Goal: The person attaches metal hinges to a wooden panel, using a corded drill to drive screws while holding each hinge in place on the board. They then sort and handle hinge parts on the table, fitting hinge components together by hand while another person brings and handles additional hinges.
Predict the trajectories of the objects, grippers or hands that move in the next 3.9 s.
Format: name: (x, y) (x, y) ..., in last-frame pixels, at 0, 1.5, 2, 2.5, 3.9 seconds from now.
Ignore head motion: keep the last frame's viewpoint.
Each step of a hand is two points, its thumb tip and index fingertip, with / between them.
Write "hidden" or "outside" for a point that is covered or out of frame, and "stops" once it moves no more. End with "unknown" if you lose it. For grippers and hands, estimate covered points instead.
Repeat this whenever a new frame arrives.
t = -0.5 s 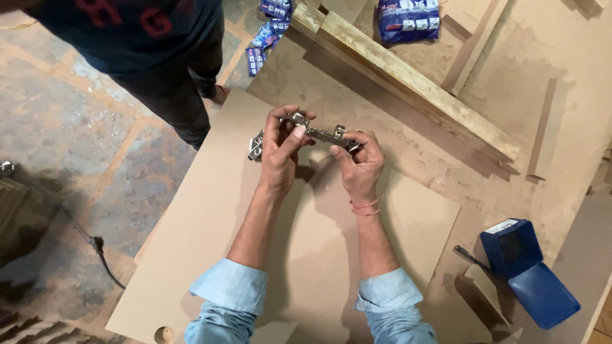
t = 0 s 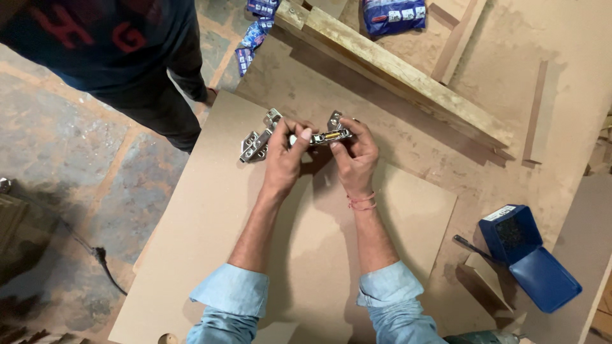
metal cabinet hinge: (323, 137) (318, 130) (311, 132) (314, 135) (321, 129)
left hand: (307, 132)/(303, 134) (305, 130)/(299, 115) (288, 118)/(294, 135) (293, 120)/(297, 136) (314, 137)/(306, 134)
right hand: (336, 142)/(344, 122) (350, 131)/(344, 123) (347, 133)/(337, 126) (354, 135)/(341, 123) (340, 133)/(353, 115)

